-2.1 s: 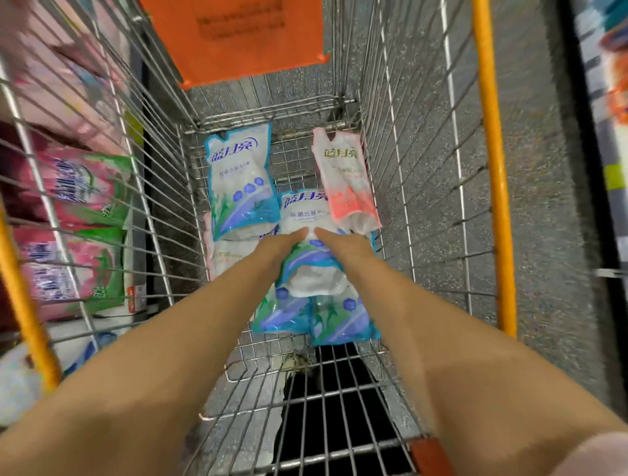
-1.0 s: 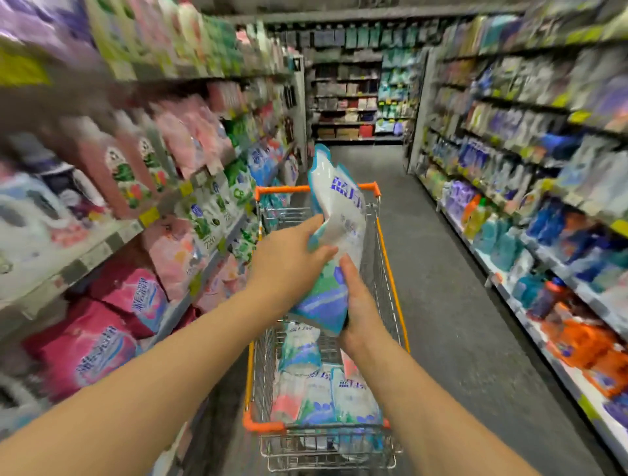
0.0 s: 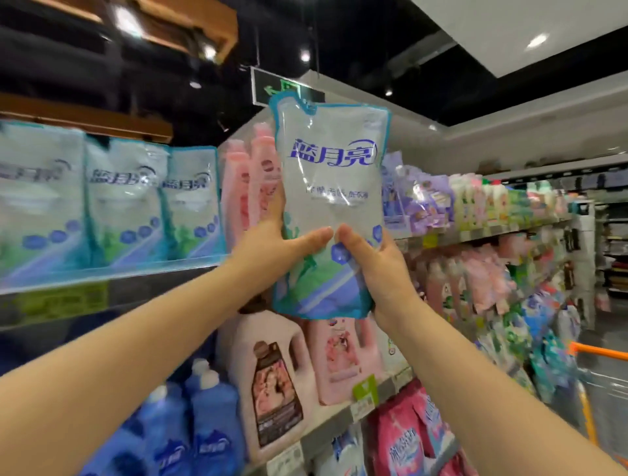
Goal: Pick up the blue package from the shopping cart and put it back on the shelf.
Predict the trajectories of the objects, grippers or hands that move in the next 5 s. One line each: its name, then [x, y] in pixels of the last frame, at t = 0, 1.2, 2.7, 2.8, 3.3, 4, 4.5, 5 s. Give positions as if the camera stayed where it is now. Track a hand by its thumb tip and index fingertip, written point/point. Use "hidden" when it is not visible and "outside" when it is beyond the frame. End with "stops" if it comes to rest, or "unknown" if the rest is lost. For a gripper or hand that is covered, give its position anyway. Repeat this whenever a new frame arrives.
blue detergent refill pouch: [329, 208] [204, 200] [210, 200] [211, 201] [229, 210] [229, 210] hidden hidden
left hand: [339, 228]/[297, 169] [206, 221]/[173, 202] [197, 234]/[170, 211] [194, 226]/[163, 201] [204, 211]/[202, 212] [464, 389]/[472, 400] outside outside
right hand: [336, 234]/[342, 226] [201, 209]/[233, 205] [218, 242]/[236, 199] [225, 242]/[237, 212] [238, 234]/[234, 229] [491, 373]/[492, 376] outside outside

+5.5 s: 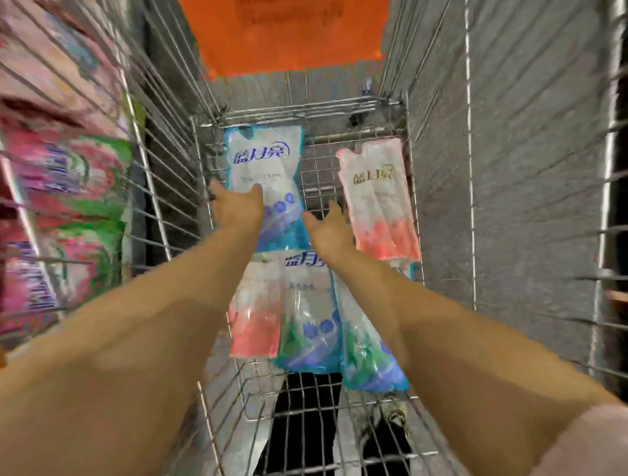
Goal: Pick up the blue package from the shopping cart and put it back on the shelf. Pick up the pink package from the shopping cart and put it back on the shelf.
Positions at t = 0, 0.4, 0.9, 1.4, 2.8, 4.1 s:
blue detergent refill pouch: [267, 186] [265, 192] [314, 203] hidden hidden hidden
left hand: [256, 183]/[211, 181] [266, 169]/[241, 193] [316, 156]/[293, 172] unknown
right hand: [302, 209]/[331, 200] [264, 202]/[289, 199] [296, 210]/[317, 208] unknown

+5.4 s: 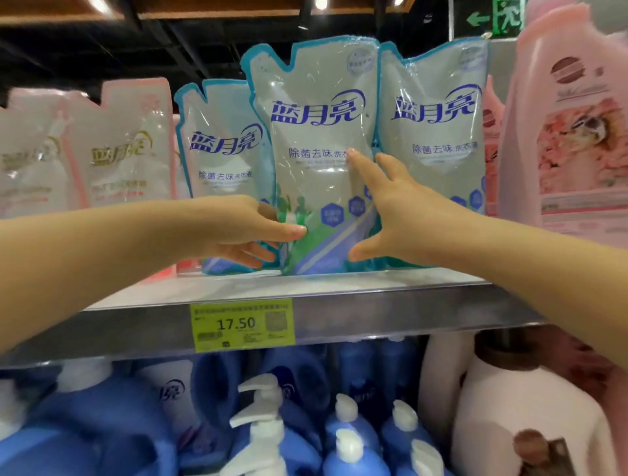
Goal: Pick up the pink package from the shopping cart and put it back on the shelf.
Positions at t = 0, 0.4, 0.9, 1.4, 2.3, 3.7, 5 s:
blue detergent refill pouch: [319, 159] [319, 159] [321, 162] [351, 144] stops
left hand: [310, 231]/[296, 231] [325, 237]/[306, 232] [339, 225]/[313, 112] [462, 193]/[417, 185] unknown
right hand: [348, 258]/[348, 147] [350, 258]/[347, 148] [350, 251]/[358, 136] [420, 210]/[416, 174] unknown

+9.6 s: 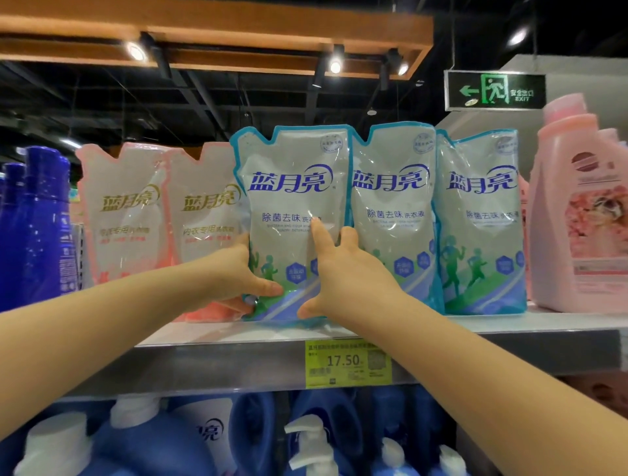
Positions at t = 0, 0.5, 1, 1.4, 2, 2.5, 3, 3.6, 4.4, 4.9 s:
left hand: [282, 291]/[264, 246] [292, 297]/[268, 242] [290, 299]/[266, 247] [292, 297]/[267, 243] [290, 301]/[260, 239] [269, 273]/[253, 244] [275, 269]/[273, 279] unknown
right hand: [296, 311]/[310, 215] [300, 305]/[313, 214] [298, 281]/[318, 199] [303, 304]/[313, 211] [323, 306]/[336, 228] [363, 279]/[344, 240] [385, 286]/[362, 271] unknown

